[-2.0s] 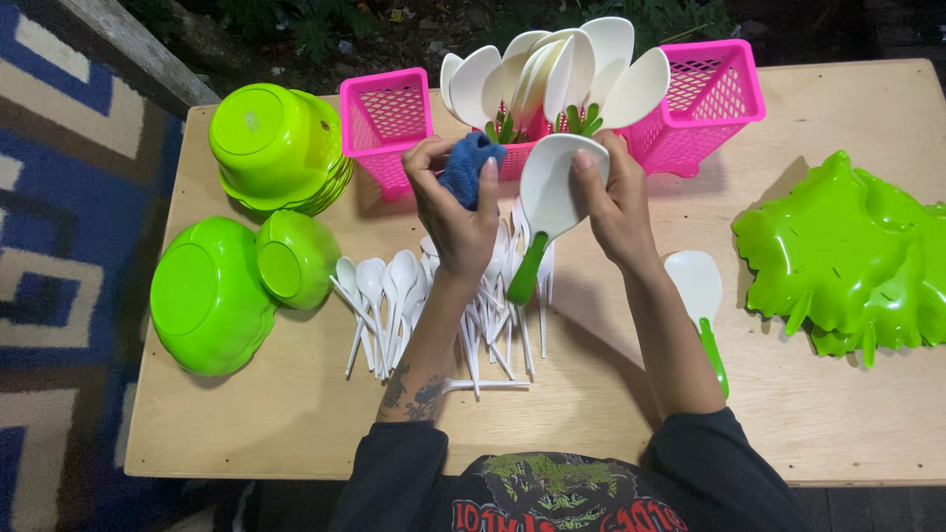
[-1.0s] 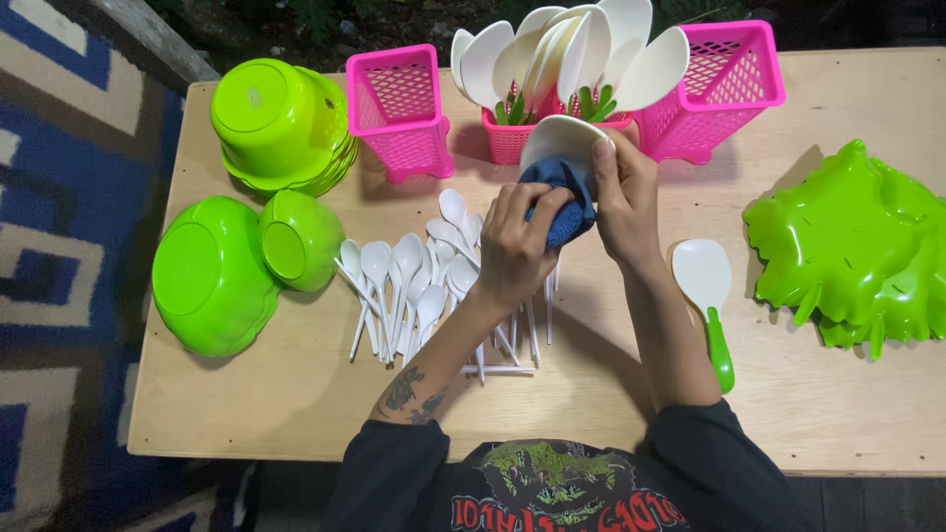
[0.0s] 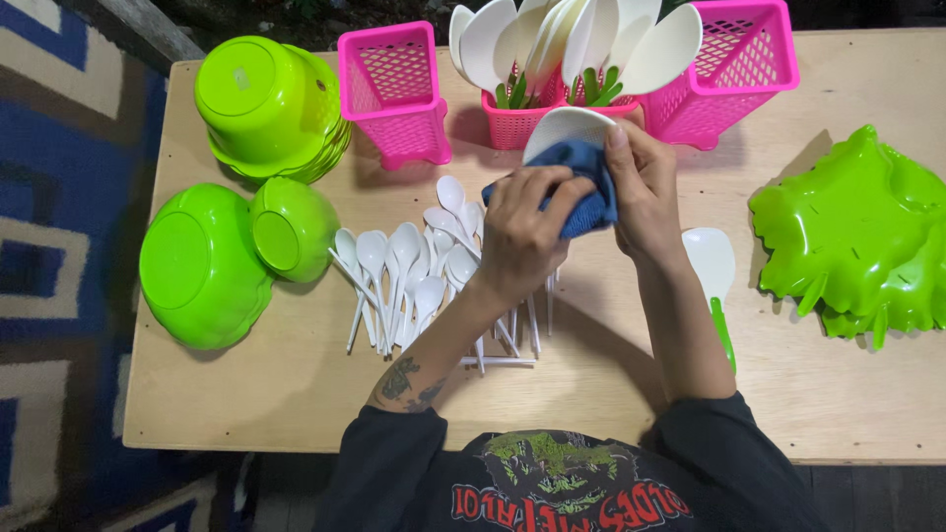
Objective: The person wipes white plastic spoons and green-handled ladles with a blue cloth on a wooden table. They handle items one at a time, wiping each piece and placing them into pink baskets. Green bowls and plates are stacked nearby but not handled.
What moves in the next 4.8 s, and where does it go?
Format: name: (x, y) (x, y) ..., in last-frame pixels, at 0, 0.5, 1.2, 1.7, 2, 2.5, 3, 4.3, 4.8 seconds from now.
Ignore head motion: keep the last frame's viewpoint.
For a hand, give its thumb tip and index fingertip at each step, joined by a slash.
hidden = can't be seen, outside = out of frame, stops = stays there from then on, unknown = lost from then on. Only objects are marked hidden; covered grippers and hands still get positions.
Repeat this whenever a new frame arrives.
blue cloth: (576, 186) (561, 205) (500, 179) (444, 180) (446, 182) (501, 183) (559, 203) (576, 216) (564, 228)
white ladle with green handle: (565, 148) (575, 149) (701, 28) (601, 53) (594, 57) hidden hidden hidden hidden
white ladle with green handle: (712, 285) (712, 285) (712, 285) (712, 285) (712, 285) (712, 285) (704, 278) (646, 180) (644, 168)
left hand: (565, 211)/(585, 179) (570, 222)/(599, 188) (487, 196)/(498, 146) (435, 202)/(426, 144) (438, 201)/(429, 151) (489, 200)/(499, 143) (543, 217)/(563, 166) (597, 218)/(589, 217) (577, 234)/(567, 231)
right hand: (608, 136)/(577, 139) (625, 127)/(592, 129) (857, 7)/(861, 2) (629, 17)/(628, 3) (612, 45)/(617, 11) (718, 127)/(724, 89) (682, 258)/(702, 218) (630, 142)/(632, 131) (648, 112)/(648, 103)

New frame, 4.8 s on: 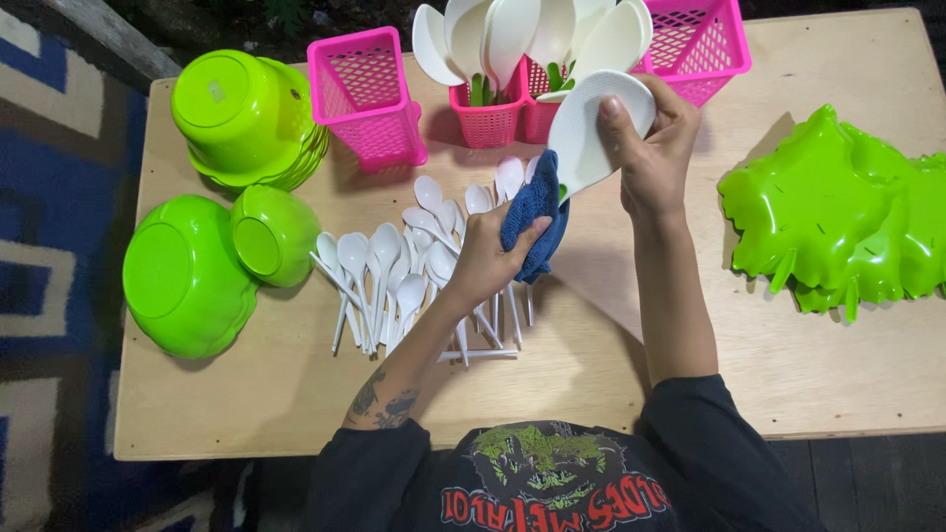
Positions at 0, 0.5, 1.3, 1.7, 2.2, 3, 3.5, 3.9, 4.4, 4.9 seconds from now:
blue cloth: (535, 216) (527, 225) (549, 252) (533, 214) (524, 187) (535, 168) (562, 197) (543, 175) (529, 139) (516, 179)
white ladle with green handle: (590, 145) (615, 130) (616, 181) (623, 174) (584, 169) (547, 188) (557, 171) (541, 180) (535, 194) (497, 134)
left hand: (547, 221)/(539, 219) (537, 235)/(532, 216) (550, 237)/(575, 251) (542, 204)/(547, 209) (511, 211)/(514, 162) (551, 170)/(540, 143) (570, 199)/(573, 175) (558, 176)/(552, 149) (552, 146)/(543, 116) (527, 173)/(520, 150)
right hand: (605, 97)/(605, 88) (646, 73)/(649, 64) (633, 119)/(632, 97) (644, 161)/(625, 41) (649, 124)/(586, 56) (608, 147)/(544, 98) (613, 120)/(561, 103) (591, 140)/(555, 134) (579, 146)/(541, 136) (572, 122)/(531, 110)

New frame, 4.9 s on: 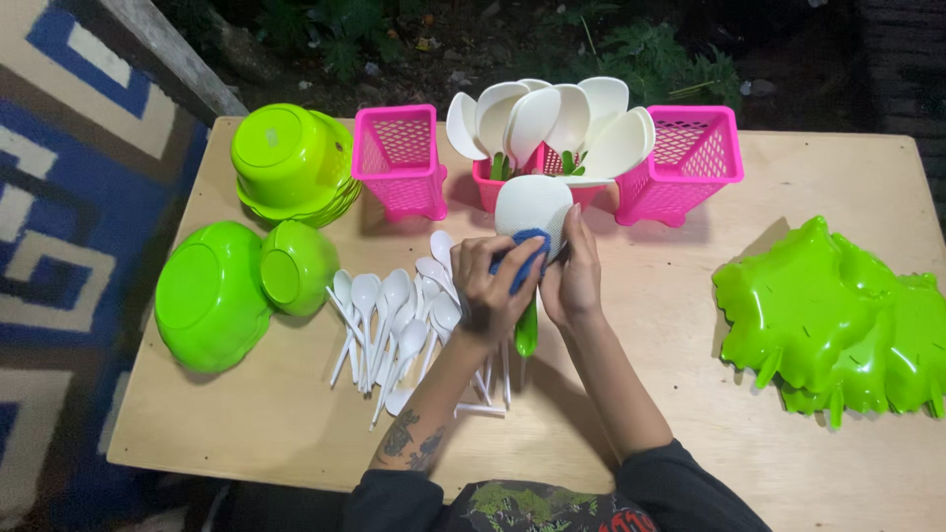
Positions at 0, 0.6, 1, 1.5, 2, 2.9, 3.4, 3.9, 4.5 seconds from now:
blue cloth: (528, 256) (543, 285) (507, 257) (536, 305) (533, 337) (534, 297) (532, 320) (500, 303) (498, 324)
white ladle with green handle: (532, 239) (554, 251) (549, 276) (572, 253) (579, 250) (580, 244) (602, 229) (613, 221) (613, 242)
left hand: (537, 252)/(534, 233) (560, 284)/(558, 266) (521, 255)/(507, 234) (554, 297)/(544, 281) (533, 317)/(557, 324) (550, 283)/(541, 277) (553, 318)/(540, 301) (523, 291)/(508, 288) (520, 306)/(506, 315)
right hand: (579, 212)/(544, 197) (587, 229)/(561, 211) (576, 248)/(551, 230) (615, 234)/(593, 199) (617, 212)/(592, 190) (603, 227)/(602, 213) (635, 205)/(635, 190) (648, 206)/(654, 191) (634, 215)/(645, 184)

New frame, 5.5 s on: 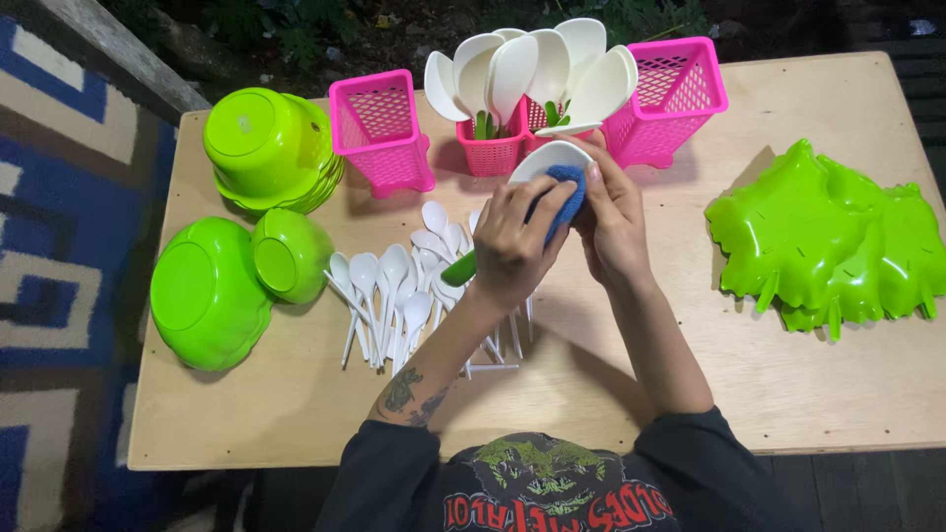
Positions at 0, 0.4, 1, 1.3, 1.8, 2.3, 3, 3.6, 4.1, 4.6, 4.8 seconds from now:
blue cloth: (559, 199) (535, 176) (485, 221) (428, 220) (373, 229) (376, 228) (480, 212) (517, 208) (489, 199) (538, 225) (526, 232)
white ladle with green handle: (535, 189) (555, 186) (601, 143) (570, 65) (452, 82) (446, 109) (466, 103) stops
white plastic spoon: hidden hidden (532, 216) (532, 216) (532, 216) (532, 216) (546, 198) (526, 190) (527, 209) (509, 201) (496, 208)
left hand: (566, 212)/(568, 179) (549, 188)/(545, 152) (494, 236)/(497, 208) (439, 225)/(429, 201) (384, 224)/(365, 207) (386, 219)/(368, 203) (483, 202)/(474, 179) (527, 217)/(518, 187) (497, 201)/(486, 175) (520, 217)/(490, 176) (518, 211)/(522, 179)
right hand: (596, 159)/(564, 139) (589, 167)/(557, 145) (675, 135)/(650, 101) (622, 49)/(617, 21) (472, 55)/(456, 35) (465, 95)/(451, 54) (539, 216)/(560, 216) (544, 211)/(541, 193) (527, 220)/(525, 197) (544, 231)/(539, 198) (543, 232)/(537, 200)

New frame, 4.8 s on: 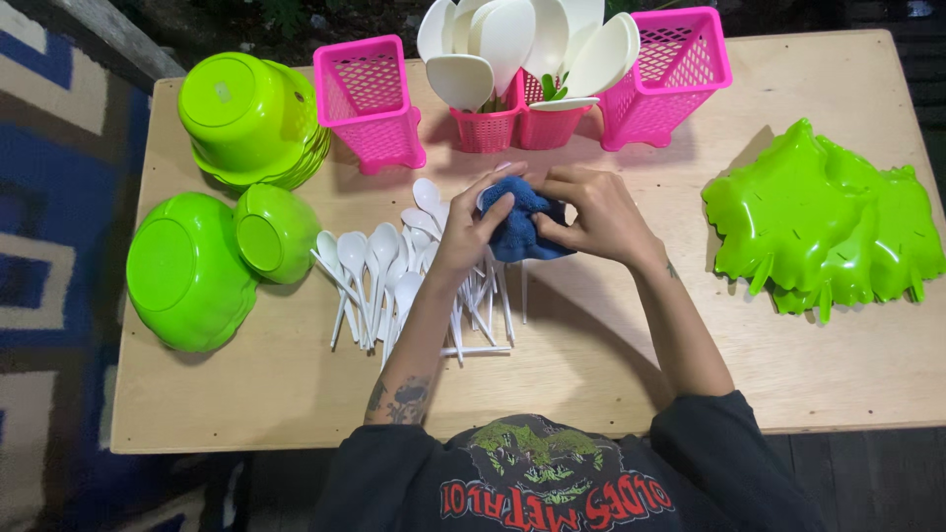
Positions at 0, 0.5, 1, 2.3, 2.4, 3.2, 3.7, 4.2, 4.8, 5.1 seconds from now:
blue cloth: (522, 220) (510, 198) (522, 194) (591, 156) (565, 176) (509, 211) (528, 212) (571, 193) (620, 164) (510, 189)
white plastic spoon: (491, 195) (553, 151) (560, 154) (528, 186) (532, 184) (557, 169) (572, 176) (523, 202) (511, 185) (550, 158)
left hand: (513, 198)/(517, 165) (474, 186)/(512, 157) (490, 187)/(523, 158) (476, 189)/(516, 176) (476, 187)/(516, 174) (482, 183)/(518, 164) (497, 194)/(525, 167) (472, 187)/(504, 175) (453, 180)/(492, 172) (471, 179)/(517, 157)
right hand: (539, 219)/(533, 186) (501, 224)/(497, 192) (531, 208)/(525, 182) (576, 174)/(573, 145) (560, 190)/(556, 162) (515, 229)/(498, 204) (524, 226)/(510, 207) (564, 212)/(561, 177) (612, 182)/(603, 142) (505, 216)/(500, 185)

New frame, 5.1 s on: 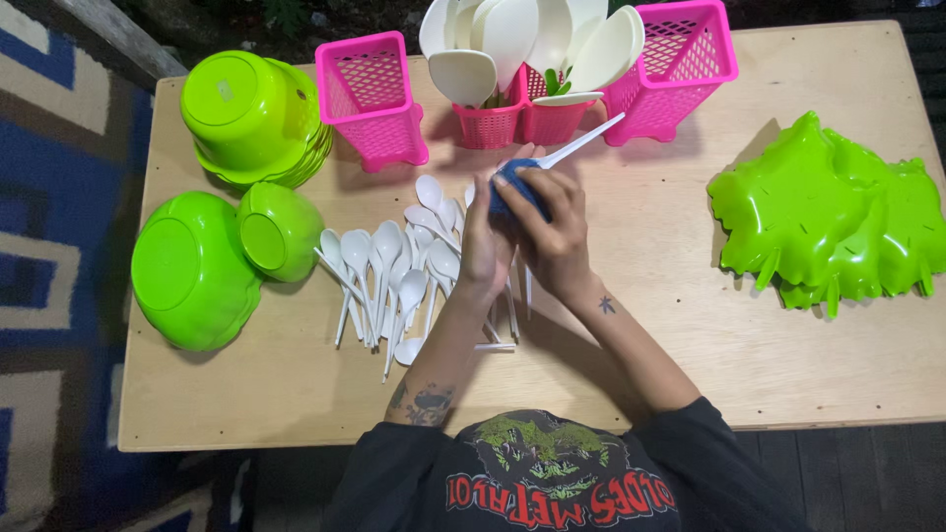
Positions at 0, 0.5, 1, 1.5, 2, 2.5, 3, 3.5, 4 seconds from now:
blue cloth: (516, 188) (519, 208) (554, 200) (566, 176) (544, 188) (549, 181) (534, 196) (533, 251) (562, 255)
white plastic spoon: (557, 157) (549, 161) (548, 173) (535, 175) (529, 175) (524, 190) (507, 200) (496, 221) (479, 204)
left hand: (477, 177)/(523, 155) (485, 184)/(521, 161) (480, 180)/(524, 167) (475, 178)/(515, 164) (472, 186)/(512, 166) (479, 189)/(515, 174) (483, 188)/(507, 165) (485, 183)/(522, 182) (430, 145)/(476, 166)
right hand: (511, 215)/(507, 183) (520, 224)/(507, 201) (550, 209)/(543, 184) (567, 189)/(563, 155) (538, 205)/(532, 170) (527, 192)/(533, 178) (529, 208)/(533, 180) (509, 241)/(506, 219) (540, 245)/(536, 234)

